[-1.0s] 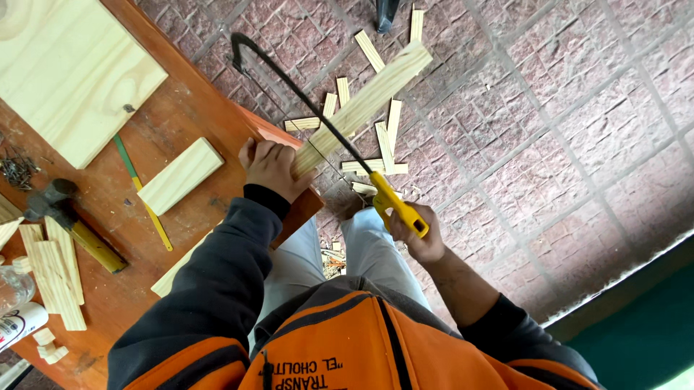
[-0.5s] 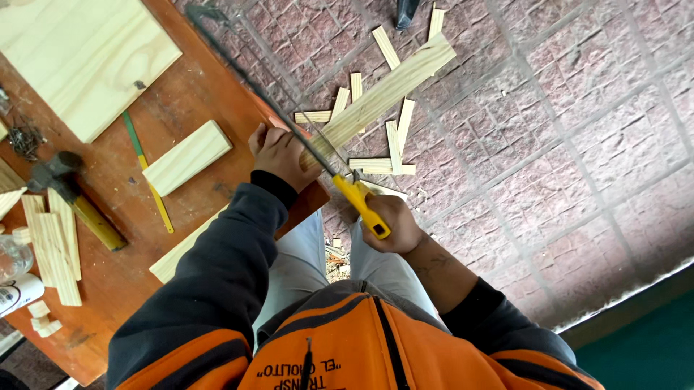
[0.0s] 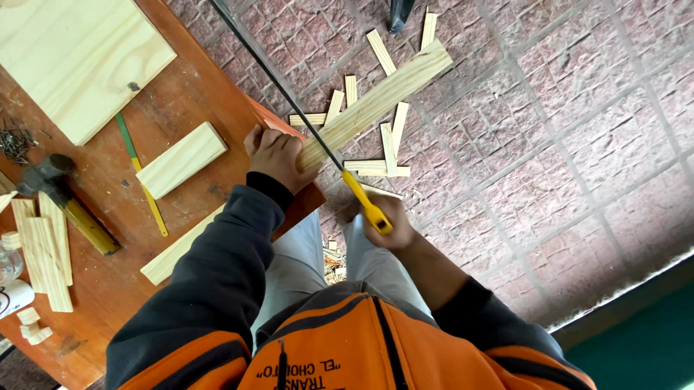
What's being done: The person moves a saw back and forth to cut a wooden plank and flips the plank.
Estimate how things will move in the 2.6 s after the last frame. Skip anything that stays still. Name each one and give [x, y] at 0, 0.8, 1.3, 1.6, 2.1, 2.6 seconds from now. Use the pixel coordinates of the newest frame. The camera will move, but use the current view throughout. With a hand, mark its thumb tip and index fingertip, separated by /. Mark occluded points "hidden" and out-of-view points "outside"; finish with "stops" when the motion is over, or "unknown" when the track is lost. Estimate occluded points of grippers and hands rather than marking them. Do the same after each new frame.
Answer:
hacksaw with yellow handle: [304, 119] [357, 179] [362, 168] [348, 157] [294, 82] [346, 152]
left hand: [318, 165]/[296, 152] [317, 165]/[300, 146] [317, 158]/[297, 137] [318, 155]/[298, 136] stops
right hand: [364, 223]/[369, 224] [401, 267]/[402, 267] [423, 268]/[427, 271] [399, 249]/[404, 255] [354, 181]/[360, 192] [404, 242]/[406, 247]

